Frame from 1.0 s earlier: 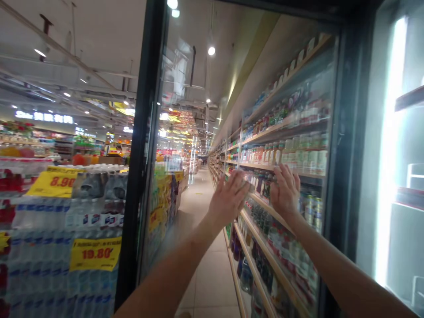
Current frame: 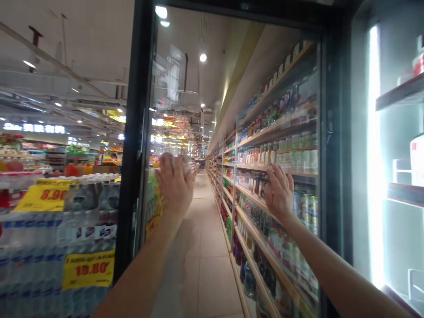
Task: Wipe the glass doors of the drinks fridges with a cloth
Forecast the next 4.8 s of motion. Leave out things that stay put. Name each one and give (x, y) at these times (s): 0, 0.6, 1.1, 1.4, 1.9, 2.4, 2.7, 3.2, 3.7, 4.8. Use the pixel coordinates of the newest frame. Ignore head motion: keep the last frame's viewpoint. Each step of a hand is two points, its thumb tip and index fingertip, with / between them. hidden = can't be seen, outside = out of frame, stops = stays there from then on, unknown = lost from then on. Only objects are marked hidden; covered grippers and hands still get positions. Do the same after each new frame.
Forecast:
small grey-white cloth: (182, 168) (187, 164) (218, 174) (211, 175) (290, 175) (294, 186) (221, 195) (234, 209) (268, 220) (297, 236)
left hand: (190, 172)/(183, 158) (198, 170)/(192, 155) (223, 183)/(211, 160) (200, 197)/(198, 173) (195, 193)/(192, 173) (196, 192)/(192, 173) (197, 201)/(193, 184) (199, 210)/(195, 192) stops
right hand: (267, 186)/(267, 170) (268, 185)/(267, 170) (252, 190)/(250, 171) (207, 189)/(202, 174) (280, 179)/(284, 164) (284, 189)/(286, 174) (225, 211)/(217, 199) (239, 225)/(232, 211) (263, 234)/(261, 218) (289, 242)/(294, 225)

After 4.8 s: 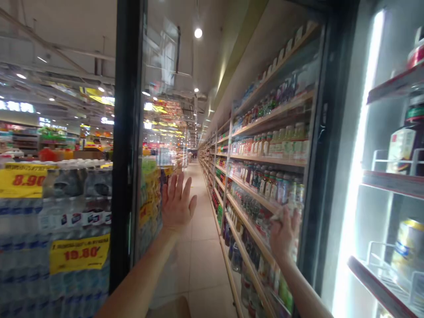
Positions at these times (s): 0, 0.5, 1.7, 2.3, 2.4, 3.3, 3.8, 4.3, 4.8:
small grey-white cloth: (283, 216) (284, 199) (239, 166) (253, 157) (260, 155) (300, 127) (283, 121) (233, 120) (226, 138)
left hand: (193, 195)/(190, 178) (193, 194)/(190, 177) (192, 193)/(190, 177) (191, 194)/(189, 178) (190, 178)/(187, 160) (183, 154)/(180, 136) (183, 154)/(180, 137) unknown
right hand: (276, 222)/(281, 207) (276, 208)/(280, 193) (242, 179)/(235, 168) (251, 170)/(246, 157) (259, 168)/(255, 156) (295, 128)/(294, 115) (281, 123)/(279, 111) (236, 135)/(226, 125) (229, 153)/(218, 144)

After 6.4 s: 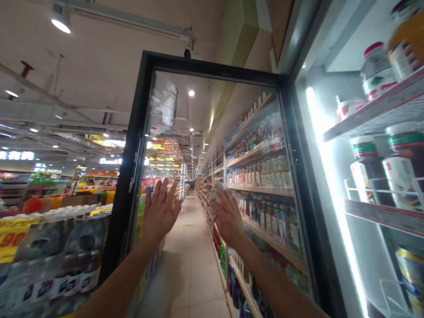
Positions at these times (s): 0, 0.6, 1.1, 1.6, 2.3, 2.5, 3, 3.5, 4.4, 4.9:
small grey-white cloth: (218, 197) (214, 212) (212, 215) (244, 203) (222, 216) (267, 201) (266, 202) (264, 196) (223, 188) (173, 175)
left hand: (180, 200)/(177, 183) (179, 201)/(177, 184) (181, 201)/(177, 184) (180, 202)/(178, 185) (181, 201)/(178, 185) (181, 201)/(178, 185) (180, 201)/(178, 185) (180, 201)/(177, 185) (230, 197)/(226, 181) (183, 186)/(183, 172)
right hand: (219, 215)/(210, 203) (219, 229)/(209, 218) (215, 235)/(204, 222) (241, 221)/(236, 206) (225, 236)/(214, 226) (263, 206)/(260, 191) (261, 210)/(256, 196) (259, 203)/(255, 189) (227, 201)/(230, 181) (231, 199)/(234, 180)

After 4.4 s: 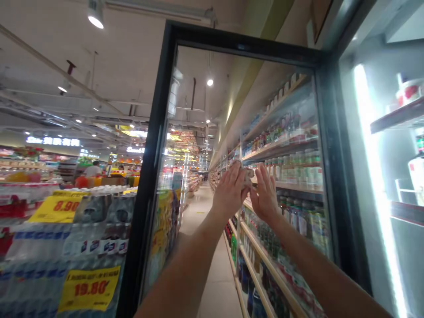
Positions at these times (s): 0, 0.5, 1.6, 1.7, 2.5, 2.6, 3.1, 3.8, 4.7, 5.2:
small grey-white cloth: (244, 176) (195, 160) (241, 193) (227, 187) (223, 216) (198, 202) (200, 189) (248, 194) (253, 173) (257, 167)
left hand: (250, 186)/(247, 169) (204, 171)/(205, 157) (236, 204)/(243, 189) (225, 195)/(229, 180) (215, 228)/(225, 213) (201, 216)/(206, 199) (206, 205)/(209, 188) (243, 200)/(249, 185) (258, 184)/(260, 168) (261, 178)/(265, 164)
right hand: (247, 189)/(251, 169) (251, 188)/(255, 169) (253, 187)/(255, 170) (253, 187)/(255, 170) (253, 187)/(254, 170) (254, 187)/(254, 170) (254, 187)/(255, 170) (256, 187)/(256, 171) (272, 180)/(275, 163) (273, 180)/(275, 163)

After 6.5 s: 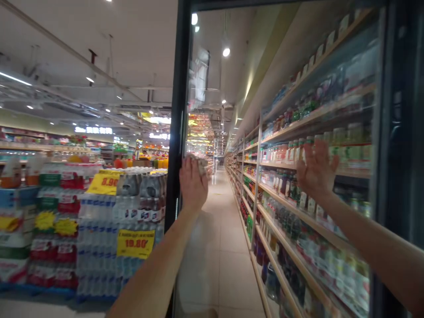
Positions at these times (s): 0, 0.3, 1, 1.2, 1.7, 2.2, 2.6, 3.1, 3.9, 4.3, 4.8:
small grey-white cloth: (199, 167) (267, 206) (216, 188) (250, 230) (238, 197) (261, 206) (230, 170) (218, 160) (273, 169) (231, 143) (239, 141)
left hand: (205, 175)/(197, 159) (266, 222)/(272, 204) (226, 202)/(223, 185) (244, 240)/(253, 225) (243, 211)/(244, 194) (264, 222)/(270, 204) (242, 181)/(235, 163) (229, 169)/(221, 153) (276, 179)/(278, 161) (243, 152)/(235, 135) (249, 148)/(242, 131)

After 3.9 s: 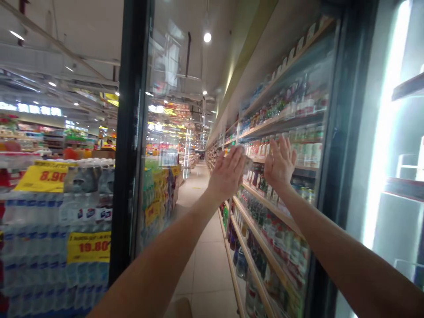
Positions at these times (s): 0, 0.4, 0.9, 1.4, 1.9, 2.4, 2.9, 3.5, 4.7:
small grey-white cloth: (238, 161) (198, 132) (207, 130) (192, 121) (197, 122) (174, 140) (162, 181) (185, 200) (194, 183)
left hand: (241, 171)/(244, 153) (210, 143)/(203, 124) (217, 139)/(210, 120) (205, 129)/(196, 110) (205, 136)/(197, 115) (181, 149)/(167, 133) (172, 192)/(162, 176) (185, 210)/(187, 192) (199, 196)/(199, 178)
right hand: (268, 155)/(269, 140) (269, 156)/(270, 140) (269, 156)/(270, 141) (267, 156)/(269, 140) (268, 154)/(270, 138) (265, 152)/(271, 138) (264, 157)/(267, 140) (252, 166)/(254, 145) (227, 195)/(225, 179)

